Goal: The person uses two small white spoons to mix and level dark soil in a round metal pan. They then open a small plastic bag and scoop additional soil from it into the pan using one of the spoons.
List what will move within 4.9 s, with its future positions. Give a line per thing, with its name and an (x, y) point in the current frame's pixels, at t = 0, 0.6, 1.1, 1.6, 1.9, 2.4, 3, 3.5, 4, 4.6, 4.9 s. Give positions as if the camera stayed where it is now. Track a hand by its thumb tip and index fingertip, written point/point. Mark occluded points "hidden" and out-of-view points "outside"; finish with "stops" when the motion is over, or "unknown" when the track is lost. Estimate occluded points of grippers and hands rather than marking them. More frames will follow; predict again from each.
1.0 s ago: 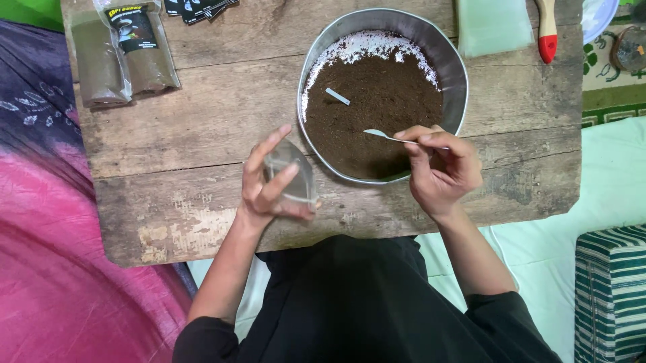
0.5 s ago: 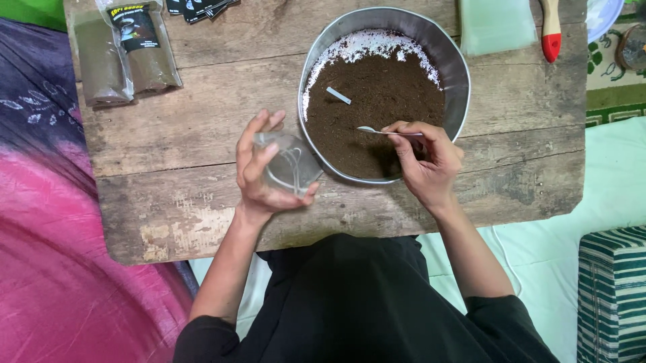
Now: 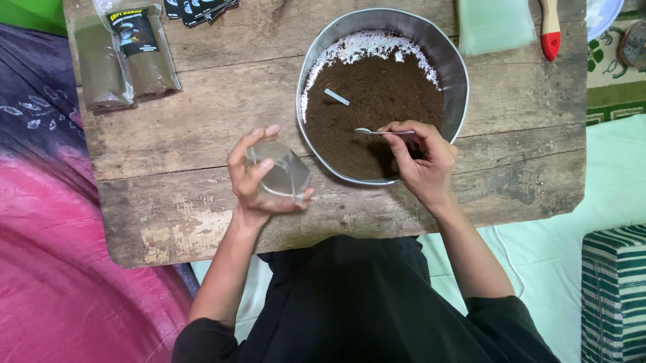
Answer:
small clear plastic bag: (280, 170) (284, 163) (284, 158) (314, 171) (304, 175) (302, 171) (317, 165) (298, 171) (287, 166) (308, 163) (315, 162)
small white plastic spoon: (384, 132) (377, 128) (375, 130) (375, 129) (374, 129) (366, 127) (392, 119) (380, 156) (381, 132) (366, 118) (366, 125)
left hand: (318, 185)/(272, 158) (321, 174)/(264, 139) (326, 158)/(264, 134) (325, 189)/(322, 149) (326, 202)/(308, 162) (331, 193)/(305, 145) (333, 183)/(320, 142) (324, 187)/(304, 152) (320, 179)/(287, 145) (321, 181)/(314, 139) (326, 177)/(320, 136)
right hand: (384, 131)/(393, 127) (379, 128)/(384, 123) (378, 128)/(382, 123) (377, 128)/(381, 122) (378, 128)/(380, 122) (367, 128)/(369, 115) (399, 115)/(406, 96) (393, 156)/(408, 158) (383, 131)/(392, 122) (370, 118)/(373, 103) (372, 122)/(380, 104)

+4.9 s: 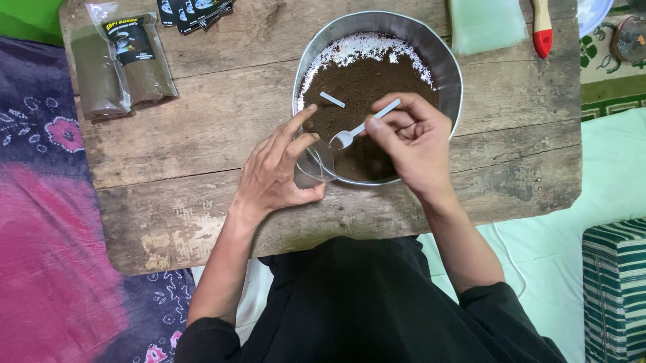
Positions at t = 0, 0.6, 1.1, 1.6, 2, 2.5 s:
small clear plastic bag: (314, 162) (288, 174) (291, 167) (317, 165) (320, 170) (293, 183)
small white plastic spoon: (364, 125) (394, 143) (383, 129) (385, 122) (332, 153) (394, 149)
left hand: (325, 178)/(318, 136) (322, 185)/(287, 157) (323, 187)/(290, 140) (327, 182)/(325, 136) (330, 183)/(326, 139) (325, 190)/(293, 162)
right hand: (371, 121)/(378, 103) (393, 144)/(411, 141) (384, 131)/(386, 119) (388, 120)/(391, 103) (331, 158)/(333, 148) (396, 147)/(412, 145)

